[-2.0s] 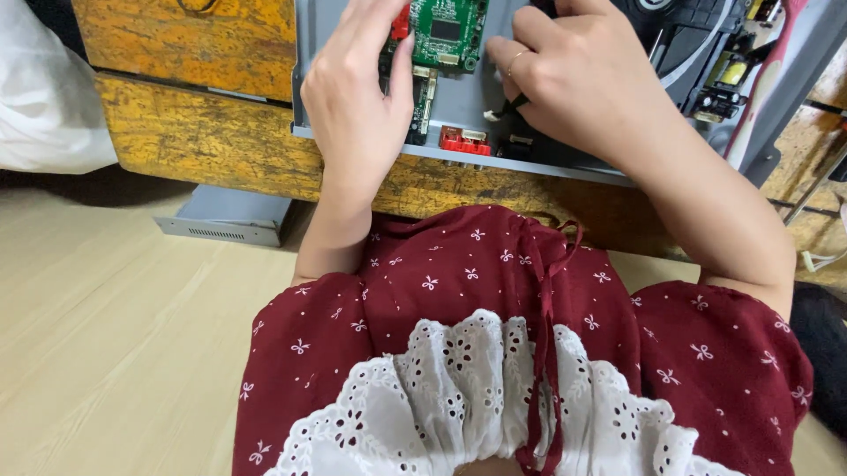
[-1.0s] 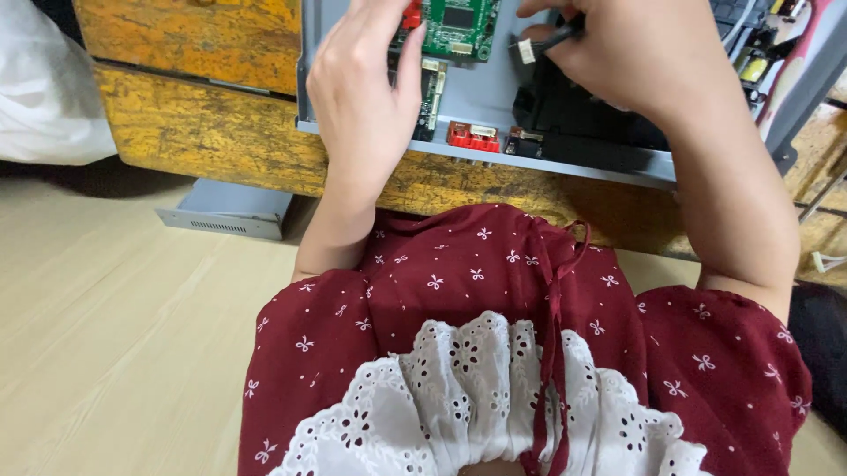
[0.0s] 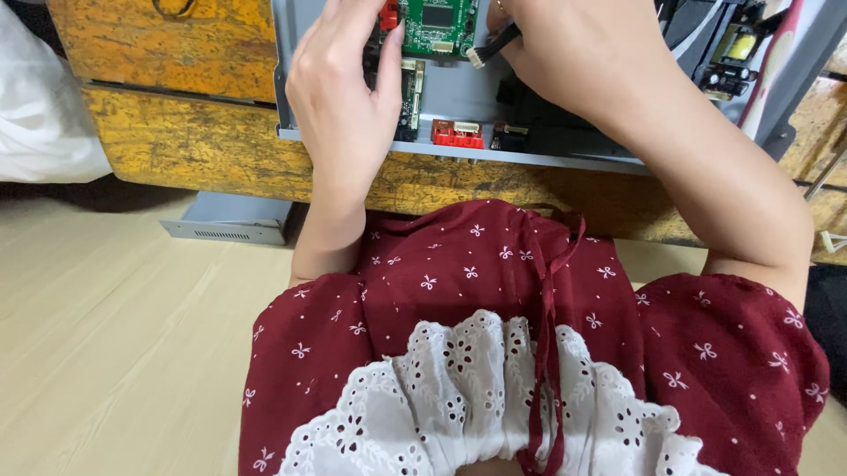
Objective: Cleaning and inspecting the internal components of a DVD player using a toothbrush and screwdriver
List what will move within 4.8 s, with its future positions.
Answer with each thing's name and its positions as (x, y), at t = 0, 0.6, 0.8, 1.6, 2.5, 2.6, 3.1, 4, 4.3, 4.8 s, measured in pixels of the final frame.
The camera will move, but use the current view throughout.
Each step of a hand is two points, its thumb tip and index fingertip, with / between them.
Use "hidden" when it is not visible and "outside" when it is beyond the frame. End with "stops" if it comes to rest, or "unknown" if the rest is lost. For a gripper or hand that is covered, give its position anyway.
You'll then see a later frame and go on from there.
green circuit board: (438, 20) (438, 20) (444, 5) outside outside outside outside outside outside outside
black cable with white connector: (494, 46) (489, 69) (484, 74) hidden hidden hidden hidden hidden hidden hidden
left hand: (396, 31)/outside (396, 30)/outside (400, 29)/outside (490, 21)/outside (464, 14)/outside (459, 14)/outside (456, 8)/outside (453, 0)/outside (470, 9)/outside (481, 9)/outside
right hand: (520, 33)/(507, 21) (518, 56)/(507, 36) (515, 55)/(528, 40) (497, 12)/(498, 24) (497, 16)/(486, 39) (498, 21)/(489, 40) (494, 26)/(489, 47) (486, 21)/(485, 41) (481, 17)/(484, 28) (487, 8)/(489, 21)

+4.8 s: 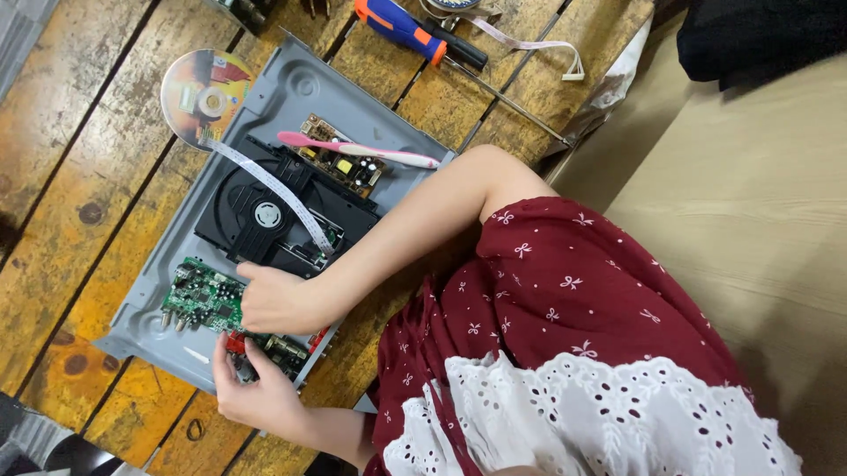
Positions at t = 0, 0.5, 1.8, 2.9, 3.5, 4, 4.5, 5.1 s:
green circuit board: (206, 296) (199, 298) (208, 298) (209, 306) (204, 309) (208, 314) stops
right hand: (272, 309)/(279, 308) (246, 331)/(248, 323) (268, 332)/(268, 332) (289, 330)/(284, 328) (298, 315)/(273, 330) (278, 305)/(272, 311) (277, 311)/(271, 312) (290, 304)/(288, 305)

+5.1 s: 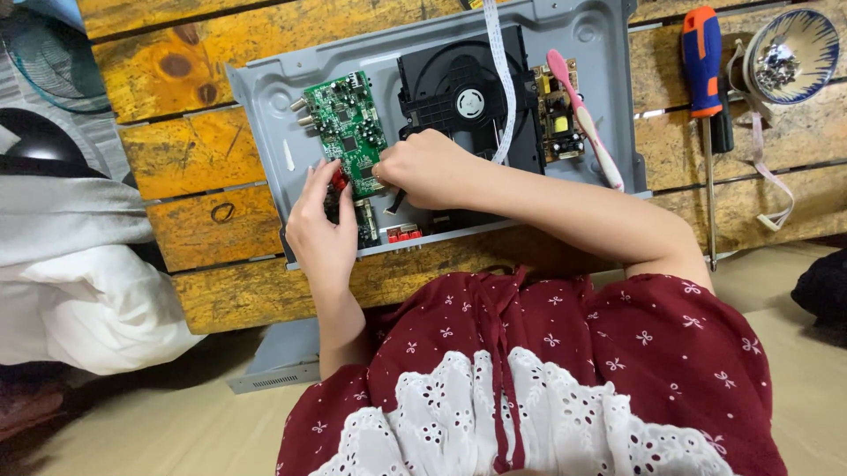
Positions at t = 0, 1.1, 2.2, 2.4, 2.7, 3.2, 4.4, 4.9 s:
green circuit board: (345, 131) (346, 131) (368, 108) stops
black cable with white connector: (396, 202) (393, 200) (392, 191) (387, 186) (387, 190) (385, 185) stops
left hand: (346, 186)/(340, 159) (345, 188)/(337, 159) (367, 181)/(359, 153) stops
right hand: (404, 183)/(403, 182) (404, 170)/(404, 179) (400, 169)/(401, 165) (389, 166)/(393, 160) (401, 173)/(388, 161) stops

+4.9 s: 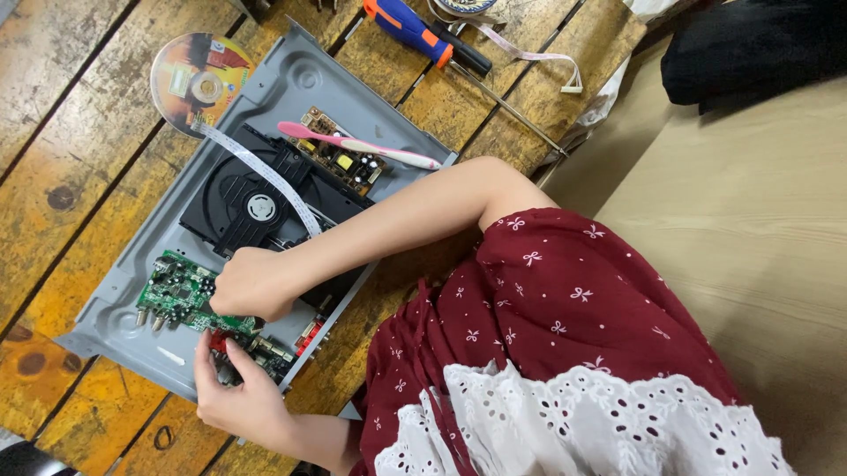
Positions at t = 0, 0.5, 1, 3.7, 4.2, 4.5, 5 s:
green circuit board: (187, 294) (186, 294) (178, 292) (259, 324) (244, 346) (247, 344) (214, 346)
left hand: (227, 350)/(204, 336) (225, 348)/(204, 335) (227, 342)/(201, 331) (264, 376)/(262, 384) unknown
right hand: (266, 306)/(252, 305) (264, 306)/(255, 307) (261, 297)/(248, 295) (255, 315)/(244, 321) (256, 317)/(248, 316) (267, 312)/(258, 320) (266, 320)/(263, 326)

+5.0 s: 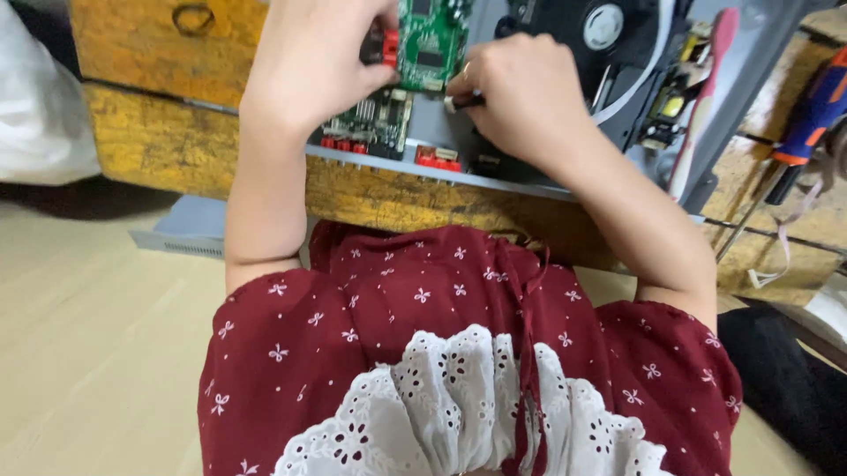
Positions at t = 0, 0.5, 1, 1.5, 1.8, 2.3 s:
green circuit board: (431, 32) outside outside outside outside (436, 26)
black cable with white connector: (464, 100) (472, 89) (465, 90) (469, 86) (467, 83) (475, 85)

